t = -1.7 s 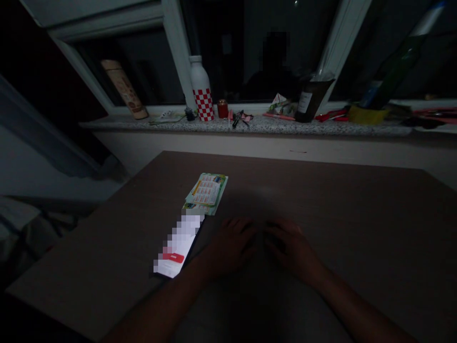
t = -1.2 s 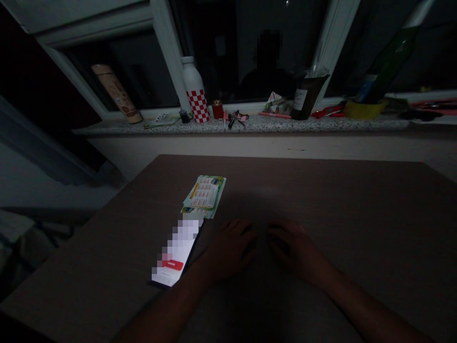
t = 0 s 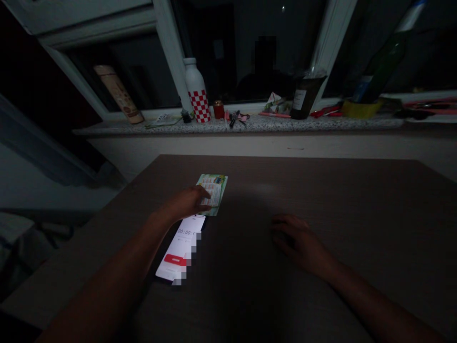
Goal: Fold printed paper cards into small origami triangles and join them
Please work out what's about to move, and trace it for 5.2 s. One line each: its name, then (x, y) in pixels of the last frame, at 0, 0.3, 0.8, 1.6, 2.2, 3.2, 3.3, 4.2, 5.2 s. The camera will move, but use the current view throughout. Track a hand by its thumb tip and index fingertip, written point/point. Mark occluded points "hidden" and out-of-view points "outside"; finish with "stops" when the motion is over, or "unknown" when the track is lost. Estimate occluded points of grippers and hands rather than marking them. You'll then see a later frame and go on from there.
green and white printed paper card: (210, 193) (210, 193) (228, 205) (274, 235) (276, 235) stops
right hand: (279, 238)/(270, 232) (279, 238)/(270, 232) (278, 238)/(270, 230) (282, 234)/(273, 219) (283, 231)/(274, 217) (287, 244)/(278, 225) (289, 245)/(280, 224) (297, 228)/(291, 214) (304, 221)/(291, 213)

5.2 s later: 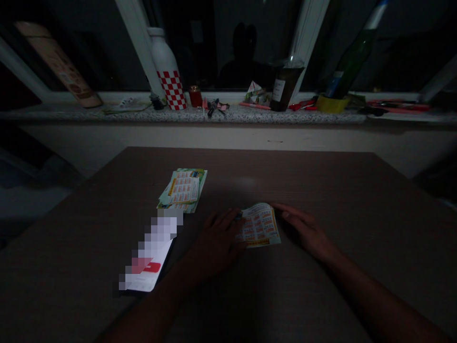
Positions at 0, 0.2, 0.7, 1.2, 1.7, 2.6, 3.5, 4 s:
green and white printed paper card: (257, 227) (260, 228) (261, 236) (259, 238) (258, 240) stops
left hand: (243, 244)/(248, 222) (246, 247)/(250, 223) (258, 257)/(259, 231) (238, 241)/(244, 221) stops
right hand: (282, 213)/(270, 205) (280, 218)/(277, 195) (273, 229)/(263, 216) (266, 235)/(257, 220) (261, 237)/(251, 222) (256, 239)/(247, 230) unknown

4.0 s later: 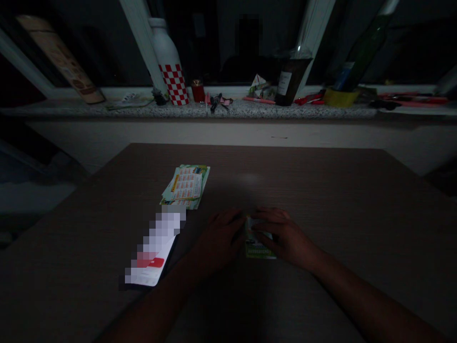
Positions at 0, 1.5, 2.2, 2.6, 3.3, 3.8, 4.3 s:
left hand: (243, 236)/(249, 220) (243, 236)/(246, 217) (243, 237)/(246, 218) (243, 236)/(247, 217) (249, 245)/(259, 229) (250, 243)/(256, 237) (251, 243)/(257, 236)
right hand: (259, 236)/(250, 232) (259, 236)/(251, 232) (259, 236)/(251, 232) (259, 236)/(250, 232) (259, 236)/(248, 229) (262, 234)/(262, 236) (271, 233)/(272, 236)

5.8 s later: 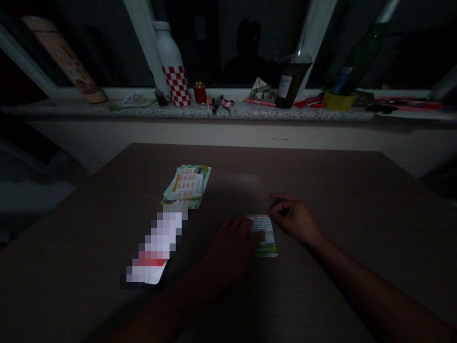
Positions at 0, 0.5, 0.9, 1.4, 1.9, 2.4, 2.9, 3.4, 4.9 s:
green and white printed paper card: (262, 235) (262, 235) (262, 236) (263, 235) (263, 243) (262, 232) (255, 221) stops
left hand: (254, 248)/(265, 234) (255, 246)/(265, 233) (254, 246)/(264, 233) (255, 246)/(264, 232) (255, 237)/(256, 214) (252, 225)/(249, 217) (250, 221)/(250, 219) (254, 225)/(256, 226) (242, 223)/(243, 225)
right hand: (271, 211)/(270, 216) (273, 228)/(274, 231) (278, 250)/(281, 248) (272, 232)/(268, 213) (270, 236)/(263, 216) (274, 226)/(269, 225) (264, 226)/(260, 223) (262, 230)/(259, 228) (286, 211)/(288, 218)

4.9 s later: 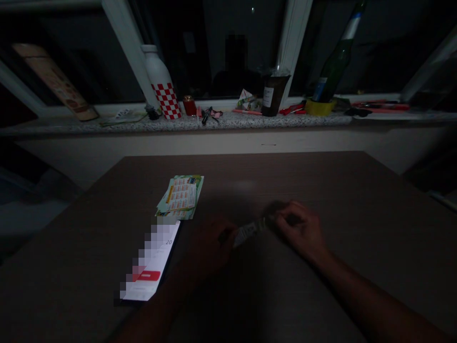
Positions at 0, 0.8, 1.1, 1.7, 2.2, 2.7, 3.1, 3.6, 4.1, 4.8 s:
green and white printed paper card: (248, 231) (251, 223) (243, 220) (255, 233) (252, 239) (253, 235) (256, 233) (252, 230) (260, 229) (242, 223)
left hand: (235, 231)/(237, 233) (248, 245)/(251, 244) (260, 254)/(260, 241) (241, 237)/(243, 238) (248, 239)/(247, 242) (227, 227)/(227, 225) (247, 240)/(249, 241) (239, 229)/(238, 233) (245, 232)/(242, 237) (243, 230)/(239, 226)
right hand: (277, 216)/(279, 222) (261, 232)/(261, 211) (257, 233)/(256, 232) (264, 237)/(260, 233) (258, 245)/(255, 245) (264, 241)/(264, 242) (268, 230)/(270, 232) (272, 220)/(268, 217) (267, 220)/(267, 219) (255, 249)/(244, 228)

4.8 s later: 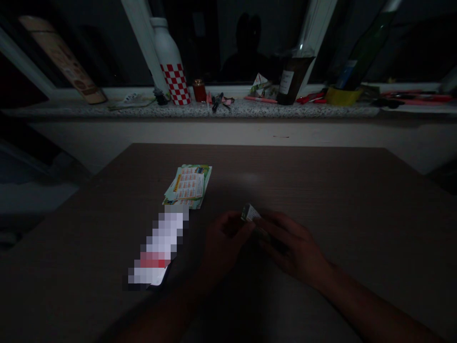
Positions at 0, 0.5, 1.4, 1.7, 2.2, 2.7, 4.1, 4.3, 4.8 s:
green and white printed paper card: (252, 216) (264, 233) (265, 239) (264, 239) (263, 239) stops
left hand: (253, 224)/(248, 218) (255, 231)/(256, 234) (256, 234)/(259, 237) (256, 234)/(261, 237) (255, 236)/(260, 236) (255, 236)/(259, 236) (253, 233)/(258, 232) stops
right hand: (264, 243)/(254, 221) (271, 229)/(268, 217) (273, 234)/(269, 234) (273, 235)/(269, 234) (274, 237)/(268, 233) (275, 235)/(270, 229) (276, 235)/(271, 233) (274, 235)/(271, 227) (275, 235)/(271, 232)

